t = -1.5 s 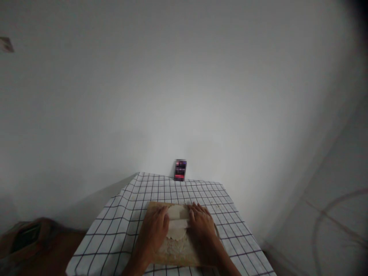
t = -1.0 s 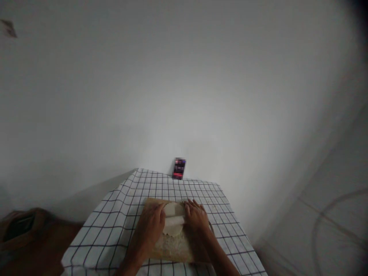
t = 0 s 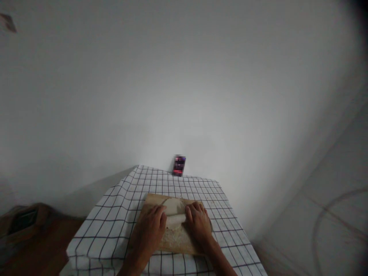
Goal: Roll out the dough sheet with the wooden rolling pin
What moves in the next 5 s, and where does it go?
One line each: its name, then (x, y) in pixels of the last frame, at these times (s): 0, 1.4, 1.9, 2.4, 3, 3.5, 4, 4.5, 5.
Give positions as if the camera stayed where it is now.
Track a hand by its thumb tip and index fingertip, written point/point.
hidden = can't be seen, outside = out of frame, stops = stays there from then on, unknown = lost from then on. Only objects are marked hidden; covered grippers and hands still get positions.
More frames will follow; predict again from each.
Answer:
wooden rolling pin: (175, 219) (176, 220) (174, 217) (175, 217) (175, 222) (175, 226) (176, 219) (189, 209) (188, 210)
right hand: (185, 213)/(184, 209) (190, 211)/(184, 204) (189, 210)/(184, 204) (190, 210)/(185, 203) (191, 219)/(186, 211) (191, 223)/(184, 217) (188, 227)/(191, 225) (197, 222)/(197, 224) (198, 222)/(199, 223)

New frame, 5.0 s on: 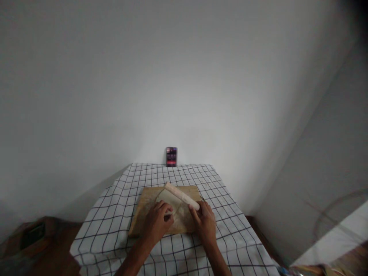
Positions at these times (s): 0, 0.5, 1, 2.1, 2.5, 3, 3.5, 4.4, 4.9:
wooden rolling pin: (182, 196) (183, 197) (183, 195) (184, 196) (185, 196) (185, 196) (169, 205) (174, 210) (175, 217)
left hand: (169, 215)/(173, 214) (170, 215)/(173, 216) (173, 213)/(175, 216) (174, 209)/(176, 213) (142, 189)/(143, 192) (128, 181)/(129, 180) (152, 176)/(156, 179) (164, 198)/(169, 191) (162, 213)/(165, 199)
right hand: (191, 205)/(194, 206) (191, 206)/(193, 206) (192, 205)/(194, 206) (192, 205)/(195, 206) (193, 206)/(195, 207) (192, 206)/(195, 208) (184, 211)/(190, 209) (188, 203)/(185, 198) (185, 220)/(187, 212)

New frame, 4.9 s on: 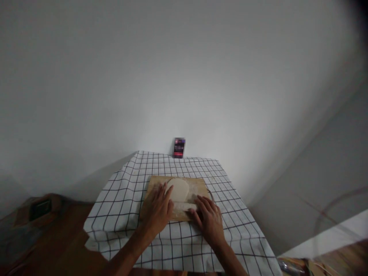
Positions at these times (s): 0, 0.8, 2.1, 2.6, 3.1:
wooden rolling pin: (182, 206) (178, 195) (176, 189) (177, 193) (176, 186)
left hand: (169, 201)/(172, 188) (166, 184)/(169, 179) (166, 175)/(167, 169) (167, 181)/(169, 175) (165, 171)/(167, 170)
right hand: (192, 210)/(193, 203) (188, 184)/(186, 181) (185, 175)/(183, 176) (188, 181)/(185, 179) (184, 171)/(183, 173)

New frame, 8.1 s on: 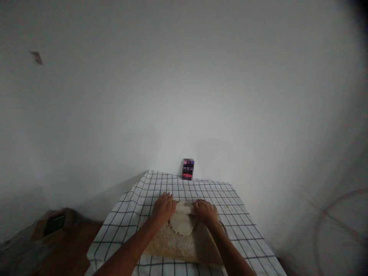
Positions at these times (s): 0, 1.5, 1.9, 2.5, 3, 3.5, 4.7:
wooden rolling pin: (185, 209) (185, 215) (187, 222) (190, 208) (187, 216) (185, 231) (188, 214)
right hand: (196, 205)/(195, 207) (199, 212)/(196, 213) (201, 220)/(196, 216) unknown

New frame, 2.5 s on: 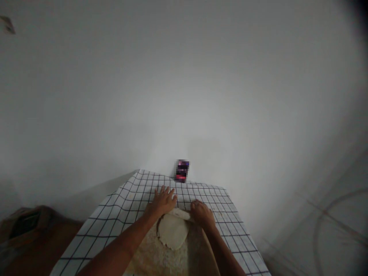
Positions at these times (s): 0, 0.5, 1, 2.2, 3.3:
wooden rolling pin: (181, 214) (178, 224) (174, 242) (179, 221) (178, 216)
left hand: (174, 197)/(174, 190) (166, 211)/(170, 205) (161, 242)/(165, 224) (170, 204)/(173, 203) (172, 204)/(173, 205)

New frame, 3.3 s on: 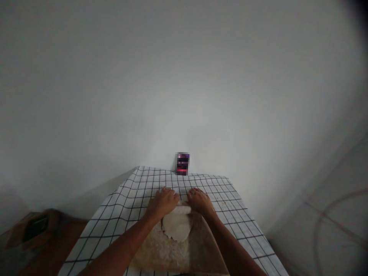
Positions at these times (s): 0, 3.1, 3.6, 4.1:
wooden rolling pin: (182, 209) (209, 222) stops
left hand: (174, 198)/(176, 199) (155, 207)/(173, 197) (160, 207)/(176, 196) (157, 196)/(177, 190)
right hand: (190, 197)/(188, 196) (216, 240)/(207, 242) (217, 241)/(207, 241) (219, 242)/(211, 247)

